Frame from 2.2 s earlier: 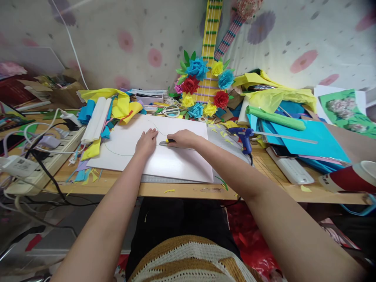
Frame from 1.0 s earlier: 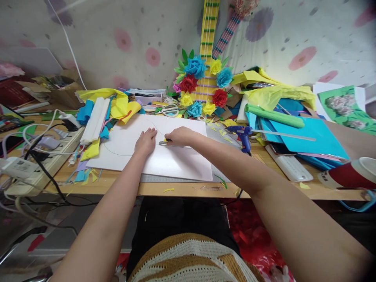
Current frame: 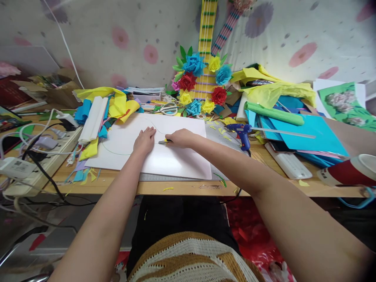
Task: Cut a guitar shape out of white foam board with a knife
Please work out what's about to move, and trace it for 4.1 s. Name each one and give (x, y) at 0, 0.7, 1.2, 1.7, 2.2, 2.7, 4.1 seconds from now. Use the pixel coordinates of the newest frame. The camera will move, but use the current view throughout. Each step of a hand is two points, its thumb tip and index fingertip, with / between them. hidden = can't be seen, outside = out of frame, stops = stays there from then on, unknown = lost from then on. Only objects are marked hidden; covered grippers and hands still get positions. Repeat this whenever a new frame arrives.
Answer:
yellow and black utility knife: (168, 141) (169, 141) (170, 141) (171, 142) (171, 142) (172, 142) (176, 142)
right hand: (167, 145)/(169, 141) (168, 145)/(170, 141) (170, 145)/(172, 142) (170, 145)/(172, 142) (171, 145)/(173, 142) (171, 146)/(174, 142) (175, 146)/(178, 143)

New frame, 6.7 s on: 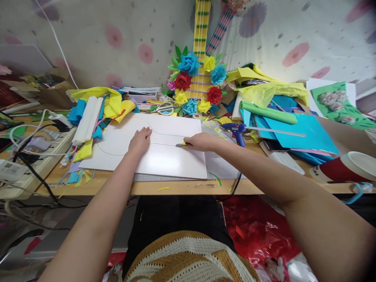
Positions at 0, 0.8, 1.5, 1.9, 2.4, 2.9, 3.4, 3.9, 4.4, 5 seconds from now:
yellow and black utility knife: (186, 144) (192, 145) (198, 145) (202, 146) (205, 147) (208, 147) (211, 148) (216, 148) (181, 140) (164, 140)
right hand: (185, 148)/(188, 145) (192, 148)/(195, 146) (198, 149)/(200, 147) (201, 149)/(204, 147) (206, 150)/(207, 147) (209, 150)/(210, 148) (212, 151)/(214, 150) (217, 152)/(218, 150) (180, 144)/(183, 142) (163, 144)/(167, 142)

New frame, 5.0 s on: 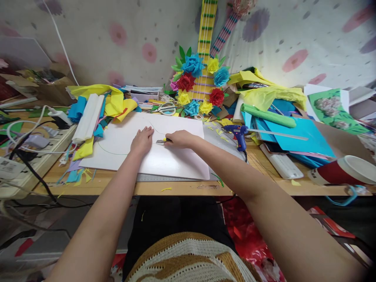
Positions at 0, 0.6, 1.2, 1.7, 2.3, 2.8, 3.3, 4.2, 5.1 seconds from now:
yellow and black utility knife: (166, 140) (166, 141) (166, 141) (167, 142) (171, 142) (175, 143) (179, 144) (187, 144) (195, 145)
right hand: (166, 144)/(169, 142) (165, 144)/(168, 142) (164, 144)/(167, 141) (166, 145)/(169, 142) (170, 145)/(173, 142) (174, 146)/(177, 143) (178, 146)/(182, 144) (187, 148)/(190, 145) (195, 149)/(197, 146)

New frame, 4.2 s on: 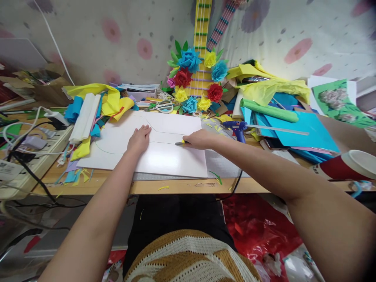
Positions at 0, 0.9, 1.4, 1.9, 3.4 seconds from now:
yellow and black utility knife: (185, 143) (194, 143) (201, 145) (210, 144) (216, 137)
right hand: (184, 146)/(187, 143) (193, 147)/(196, 143) (200, 147)/(202, 145) (210, 148)/(211, 145) (208, 133)/(211, 129)

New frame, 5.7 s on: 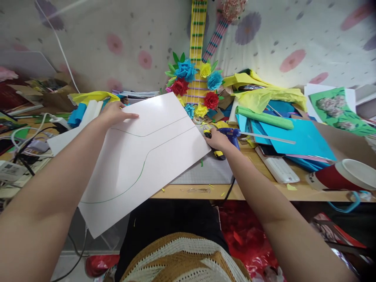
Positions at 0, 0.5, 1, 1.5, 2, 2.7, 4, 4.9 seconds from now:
white foam board with guitar outline: (136, 153) (126, 131) (133, 125) (148, 161) stops
yellow and black utility knife: (213, 144) (209, 150) (209, 150) (209, 150) (209, 150) (209, 147) (189, 127) (199, 131)
left hand: (139, 116)/(125, 108) (88, 100)/(83, 105) unknown
right hand: (204, 137)/(210, 132) (184, 128)/(183, 128) (179, 119)/(179, 119) (178, 132)/(182, 136) (197, 133)/(200, 129) (198, 134)/(203, 135) (186, 125)/(190, 122) (160, 122)/(166, 124)

